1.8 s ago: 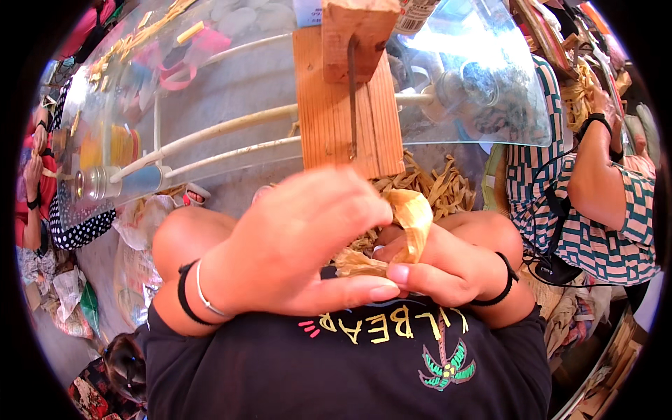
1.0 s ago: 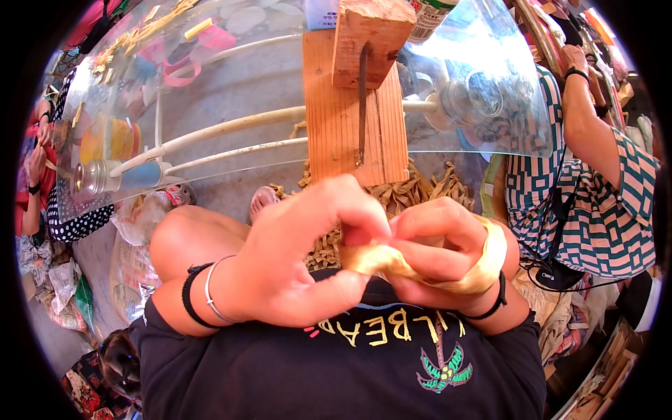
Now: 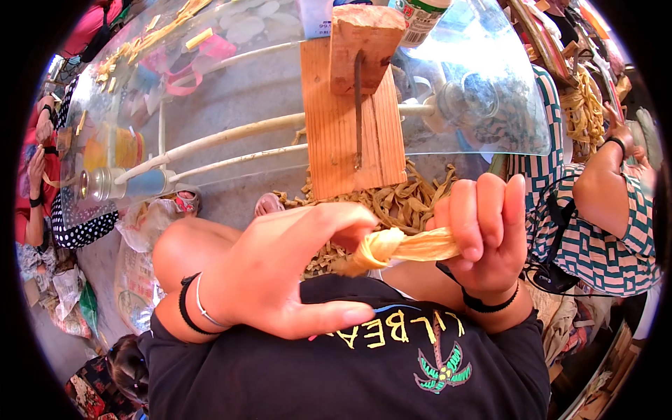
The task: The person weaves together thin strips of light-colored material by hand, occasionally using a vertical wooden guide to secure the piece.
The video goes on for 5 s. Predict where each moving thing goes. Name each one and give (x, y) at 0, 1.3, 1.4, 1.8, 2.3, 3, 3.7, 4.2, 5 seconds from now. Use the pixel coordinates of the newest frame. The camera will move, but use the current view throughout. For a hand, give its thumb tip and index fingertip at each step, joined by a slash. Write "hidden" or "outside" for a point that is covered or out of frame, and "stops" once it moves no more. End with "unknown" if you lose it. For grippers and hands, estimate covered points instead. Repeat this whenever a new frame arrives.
long pale yellow strip: (418, 247) (384, 272) (386, 282) (366, 282) (372, 270) (369, 156) (402, 232) (358, 325) (441, 250)
left hand: (364, 302)/(369, 228) (369, 297)/(365, 274) (364, 305)/(342, 293) (371, 302)/(369, 278) (337, 279)/(328, 267) (337, 175)/(322, 153) (372, 266)/(358, 236) (383, 309)/(389, 282) (371, 257)/(383, 237)
right hand: (522, 177)/(490, 243) (382, 292)/(385, 279) (382, 300)/(389, 286) (385, 298)/(392, 285) (378, 282)/(399, 278) (390, 151)/(396, 137) (350, 261)/(342, 238) (368, 332)/(370, 323) (386, 275)/(388, 269)

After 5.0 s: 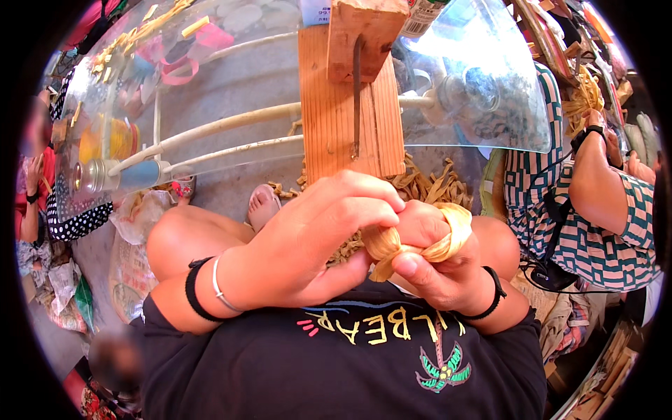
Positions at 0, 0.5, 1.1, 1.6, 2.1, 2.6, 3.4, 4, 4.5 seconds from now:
long pale yellow strip: (443, 239) (453, 275) (427, 256) (436, 218) (366, 244) (370, 159) (368, 187) (526, 249) (424, 237)
left hand: (371, 246)/(384, 224) (390, 273)/(392, 240) (361, 298)/(366, 242) (356, 259)/(384, 245) (350, 256)/(344, 214) (345, 184)/(329, 166) (320, 202)/(295, 176) (410, 314)/(436, 223) (279, 318)/(304, 260)
right hand: (387, 264)/(388, 258) (391, 247)/(421, 260) (409, 247)/(412, 254) (395, 226)/(398, 250) (382, 233)/(400, 271) (388, 159)/(391, 133) (373, 199)/(400, 161) (509, 265)/(460, 274) unknown

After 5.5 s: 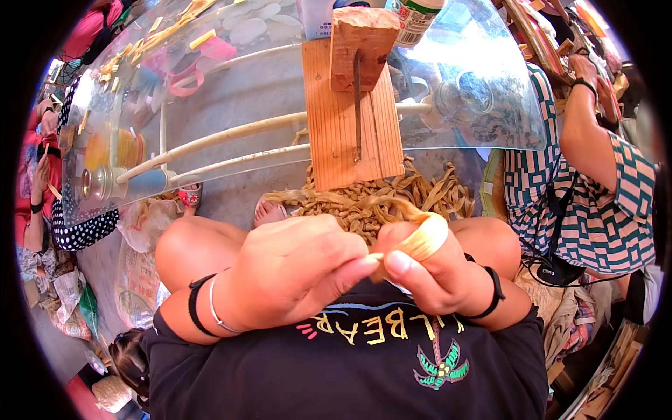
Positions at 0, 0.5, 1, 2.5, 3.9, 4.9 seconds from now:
long pale yellow strip: (422, 238) (446, 238) (468, 263) (416, 217) (364, 153) (393, 216)
left hand: (367, 280)/(370, 249) (355, 270)/(378, 249) (363, 270)/(378, 224) (379, 254)/(394, 230) (336, 178)/(323, 154) (361, 218)/(351, 156)
right hand: (383, 259)/(378, 269) (389, 269)/(390, 256) (384, 244)/(394, 241) (440, 194)/(401, 212) (385, 152)/(393, 131) (360, 237)/(360, 205)

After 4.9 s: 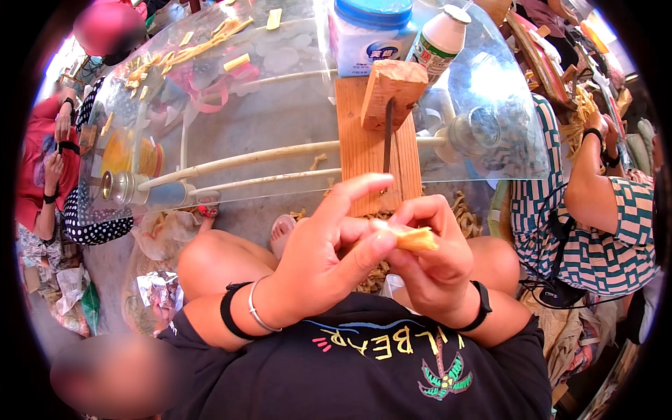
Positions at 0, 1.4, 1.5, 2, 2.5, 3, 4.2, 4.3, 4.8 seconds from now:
long pale yellow strip: (414, 239) (469, 264) (465, 269) (473, 277) (479, 271) (451, 258) (423, 227) (411, 195) (393, 163)
left hand: (387, 241)/(378, 186) (392, 274)/(405, 232) (389, 266)/(398, 224) (400, 283)/(392, 273) (402, 284)/(407, 234) (356, 278)/(388, 253) (390, 252)/(395, 206) (381, 216)/(377, 186) (368, 161)/(354, 161)
right hand: (385, 257)/(387, 229) (404, 275)/(404, 242) (404, 254)/(407, 226) (418, 261)/(408, 228) (425, 260)/(417, 228) (407, 269)/(415, 289) (404, 241)/(413, 215) (417, 198)/(423, 181) (403, 162)/(414, 154)

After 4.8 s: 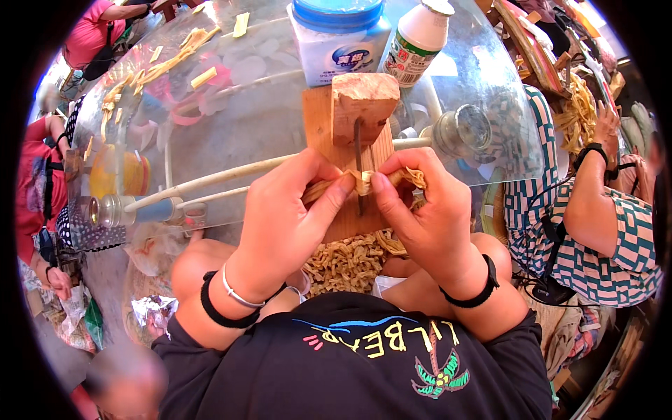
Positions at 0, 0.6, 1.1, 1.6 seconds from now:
long pale yellow strip: (368, 182) (403, 271) (370, 330) (461, 259)
left hand: (341, 181)/(326, 182) (373, 272)/(374, 214) (396, 296)/(401, 257) (373, 304)/(353, 308)
right hand: (378, 180)/(390, 171) (370, 282)/(368, 254) (359, 347)/(371, 338) (400, 282)/(392, 272)

